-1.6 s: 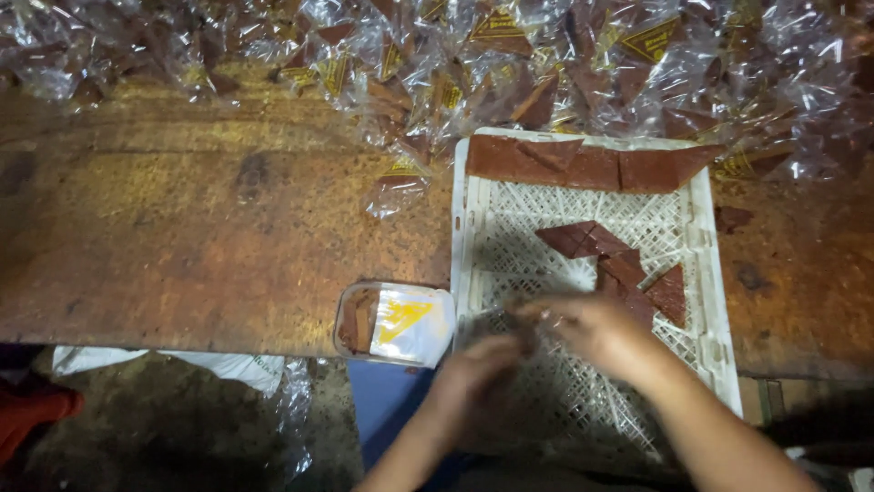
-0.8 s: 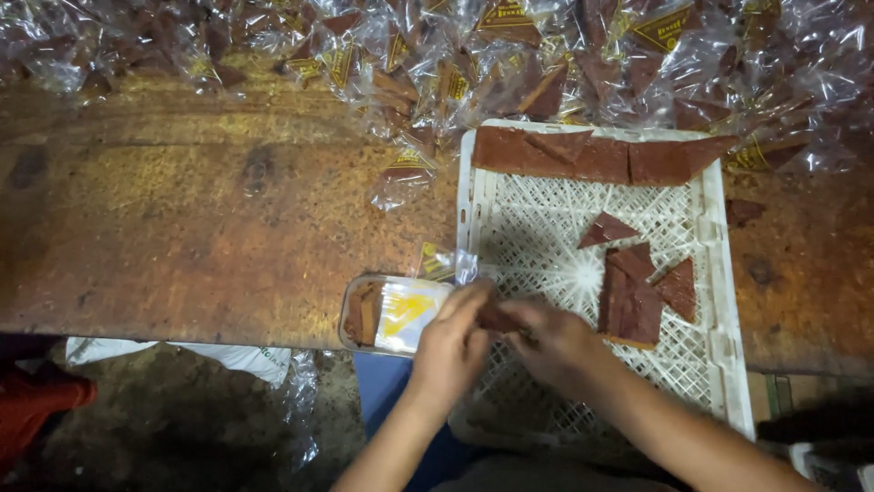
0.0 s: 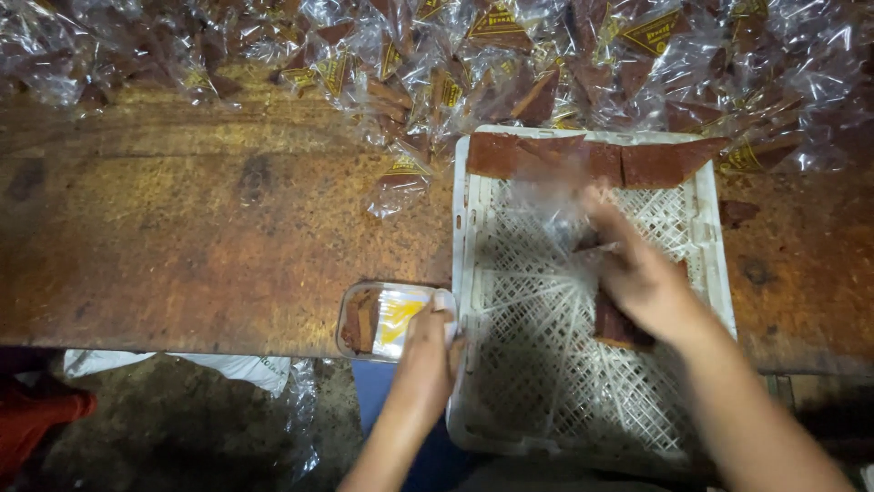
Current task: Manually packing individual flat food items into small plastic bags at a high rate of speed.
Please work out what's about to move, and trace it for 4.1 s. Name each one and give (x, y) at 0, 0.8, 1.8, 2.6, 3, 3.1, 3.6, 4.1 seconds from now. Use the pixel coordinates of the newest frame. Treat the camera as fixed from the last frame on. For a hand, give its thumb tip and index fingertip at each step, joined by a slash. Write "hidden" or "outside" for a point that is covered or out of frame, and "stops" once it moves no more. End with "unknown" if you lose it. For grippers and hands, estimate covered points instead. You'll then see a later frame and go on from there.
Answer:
brown triangular food slice: (591, 243) (476, 311) hidden hidden hidden hidden hidden hidden
brown triangular food slice: (627, 260) (627, 260) (636, 257) (532, 317) (526, 332) (534, 308) hidden hidden
brown triangular food slice: (680, 275) (680, 275) (680, 275) (680, 275) (680, 275) (680, 275) (671, 301) (517, 328)
clear bag with yellow label: (407, 318) (439, 274) hidden hidden hidden hidden hidden hidden
clear bag with yellow label: hidden hidden (416, 318) (469, 271) (495, 302) (520, 311) hidden hidden
clear bag with yellow label: hidden hidden hidden hidden hidden hidden (413, 314) (474, 287)
left hand: (452, 348)/(462, 325) (482, 324)/(494, 288) (460, 344)/(487, 327) (510, 340)/(519, 285) (518, 351)/(531, 299) (539, 379)/(559, 339) (438, 343)/(435, 338) (488, 346)/(511, 292)
right hand: (588, 262)/(582, 239) (524, 327)/(485, 312) (666, 264)/(606, 244) (548, 350)/(542, 317) (545, 354)/(532, 337) (565, 346)/(555, 316) (682, 331)/(660, 282) (541, 346)/(520, 324)

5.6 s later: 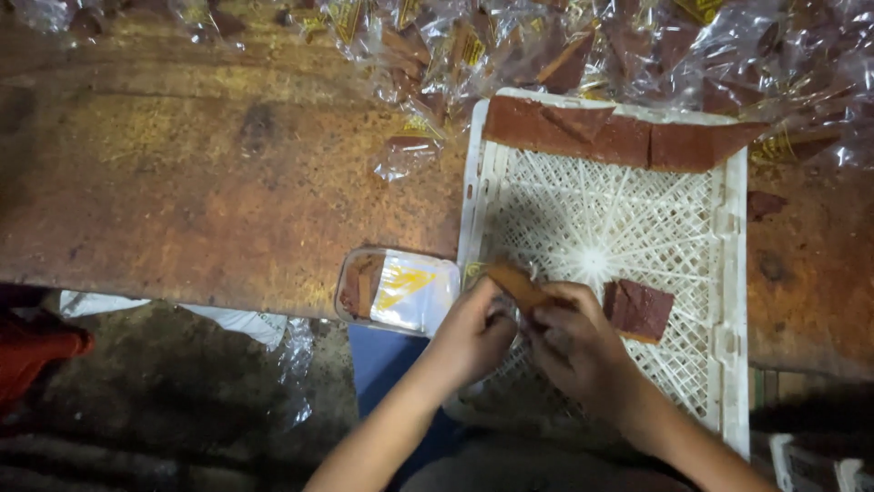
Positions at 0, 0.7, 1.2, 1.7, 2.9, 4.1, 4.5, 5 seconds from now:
brown triangular food slice: (518, 286) (489, 284) (489, 297) (525, 286) hidden hidden hidden hidden
brown triangular food slice: (649, 306) (649, 306) (649, 306) (649, 306) (530, 290) hidden hidden hidden
brown triangular food slice: (623, 317) (623, 317) (623, 317) hidden hidden (548, 279) (585, 216) hidden
brown triangular food slice: hidden hidden hidden hidden hidden (646, 140) (646, 140) (598, 192)
brown triangular food slice: hidden hidden hidden hidden hidden (624, 149) (624, 149) (622, 223)
clear bag with yellow label: (481, 276) (449, 250) (479, 269) (513, 274) hidden hidden hidden hidden
clear bag with yellow label: hidden hidden hidden hidden hidden (492, 284) (579, 224) hidden
left hand: (504, 321)/(524, 294) (486, 314)/(486, 248) (493, 319)/(496, 250) (532, 360)/(561, 303) (535, 364)/(551, 326) (486, 334)/(513, 297) (464, 330)/(472, 301) (431, 321)/(430, 318)
right hand: (540, 346)/(536, 318) (527, 341)/(494, 320) (532, 331)/(508, 311) (553, 313)/(537, 251) (560, 316)/(561, 292) (545, 299)/(518, 283) (590, 237)/(568, 224) (579, 220)/(594, 181)

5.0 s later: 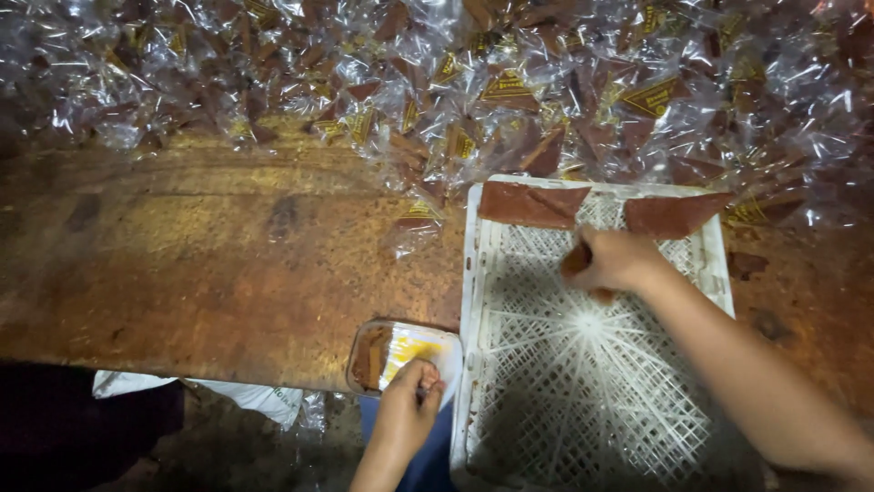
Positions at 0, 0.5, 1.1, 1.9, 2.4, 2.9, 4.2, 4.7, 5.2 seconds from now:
brown triangular food slice: (579, 260) (577, 300) (496, 349) (559, 334) hidden hidden hidden hidden hidden
brown triangular food slice: (598, 287) (526, 327) (526, 327) (526, 327) (514, 329) (471, 356) hidden hidden hidden
brown triangular food slice: (705, 206) (705, 206) (705, 206) (705, 206) (705, 206) (705, 206) (533, 353) (540, 182) hidden
brown triangular food slice: (671, 220) (671, 220) (671, 220) (671, 220) (671, 220) (671, 220) (671, 220) (671, 220) (593, 418)
clear bag with yellow label: (415, 355) (417, 353) (414, 330) (555, 340) hidden hidden hidden hidden hidden
clear bag with yellow label: hidden hidden hidden hidden (414, 358) (447, 328) hidden hidden hidden
clear bag with yellow label: hidden hidden hidden hidden hidden hidden (479, 353) (537, 190) hidden
left hand: (436, 388)/(434, 385) (437, 377)/(453, 362) (430, 337)/(435, 324) (468, 395)/(477, 373) (436, 378)/(436, 374) (468, 378)/(484, 334) (462, 390)/(482, 343) (456, 394)/(462, 368) (431, 387)/(441, 369)
right hand: (565, 286)/(575, 250) (594, 297)/(591, 288) (511, 369)/(493, 350) (578, 340)/(543, 321) (527, 356)/(526, 312) (488, 372)/(482, 358) (559, 374)/(547, 355) (588, 323)/(573, 275) (595, 450)/(571, 412)

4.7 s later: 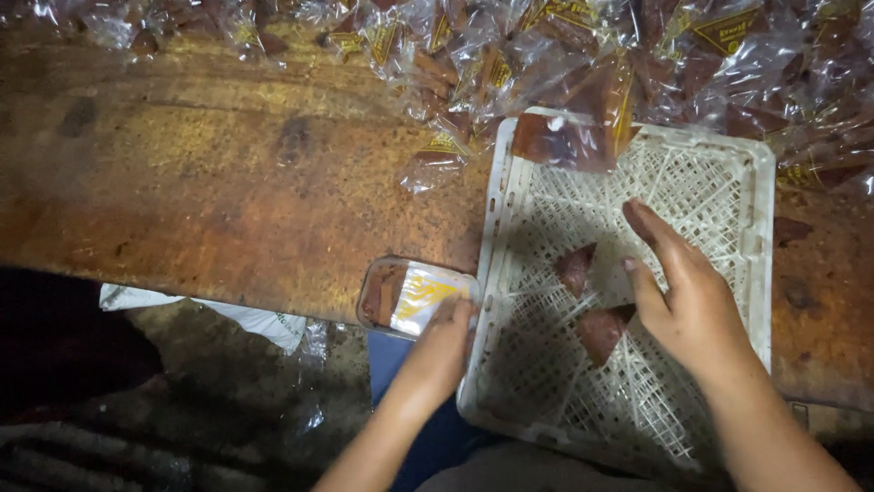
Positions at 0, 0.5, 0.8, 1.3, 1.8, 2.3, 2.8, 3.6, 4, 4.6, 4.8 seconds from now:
brown triangular food slice: (604, 332) (601, 369) (537, 318) (501, 350) (501, 350) (501, 350) (477, 312) hidden hidden hidden hidden
brown triangular food slice: (576, 267) (576, 267) (576, 267) (575, 273) (499, 309) (574, 267) hidden hidden hidden hidden hidden
brown triangular food slice: (600, 142) (600, 142) (600, 142) (600, 142) (600, 142) (600, 142) (600, 142) (583, 176) (586, 337) (533, 315) (554, 309)
brown triangular food slice: (584, 161) (584, 161) (584, 161) (584, 161) (584, 161) (584, 161) (584, 161) (572, 183) (596, 211) stops
clear bag with yellow label: hidden (428, 295) (489, 307) (439, 279) (474, 267) (569, 264) hidden hidden hidden hidden hidden
clear bag with yellow label: hidden hidden hidden hidden hidden (430, 292) (447, 281) hidden hidden hidden hidden
clear bag with yellow label: hidden hidden hidden hidden hidden hidden hidden (428, 300) (434, 301) (487, 267) (551, 309)
left hand: (470, 336)/(479, 311) (445, 326)/(457, 310) (483, 340)/(494, 289) (460, 318)/(476, 292) (496, 319)/(511, 279) (458, 338)/(457, 331) (467, 323)/(478, 287) (445, 340)/(453, 334) (430, 329)/(436, 323) (513, 337)/(524, 301) (515, 354)/(538, 328)
right hand: (625, 275)/(615, 223) (607, 400)/(586, 362) (554, 346)/(551, 322) (581, 298)/(559, 285) (514, 325)/(505, 302) (549, 279)/(555, 249) (498, 322)/(484, 302) (585, 199)/(592, 182) (579, 347)/(581, 341) (526, 338)/(537, 330) (539, 302)/(528, 262)

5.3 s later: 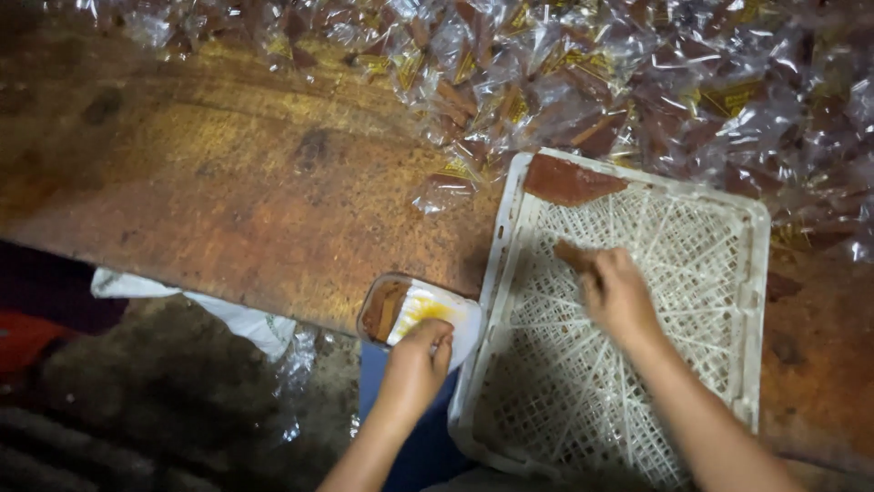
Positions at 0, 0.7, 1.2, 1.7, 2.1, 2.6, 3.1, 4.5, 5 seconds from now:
small clear tub of bags: (418, 316) (418, 316) (418, 316) (418, 316) (418, 316) (418, 316) (418, 316) (418, 320) (318, 248)
brown triangular food slice: (548, 179) (548, 179) (550, 239) (525, 305) hidden hidden hidden hidden hidden
brown triangular food slice: (593, 183) (593, 183) (593, 183) (593, 183) (558, 207) (459, 295) hidden hidden hidden
clear bag with yellow label: (433, 314) (560, 263) hidden hidden hidden hidden hidden hidden hidden
clear bag with yellow label: hidden hidden (436, 309) (495, 275) hidden hidden hidden hidden hidden
clear bag with yellow label: hidden hidden hidden hidden (434, 314) (451, 303) hidden hidden hidden
left hand: (448, 338)/(454, 335) (486, 344)/(492, 329) (448, 341)/(454, 337) (523, 336)/(531, 305) (459, 356)/(457, 354) (464, 311)/(477, 286) (461, 351)/(455, 325) (445, 382)/(472, 343) (322, 294)/(298, 260)
right hand: (584, 273)/(567, 253) (567, 276)/(550, 258) (559, 275)/(561, 246) (529, 337)/(531, 307) (565, 224)/(568, 188) (491, 314)/(477, 288) (496, 250)/(472, 227) (708, 355)/(772, 285) unknown

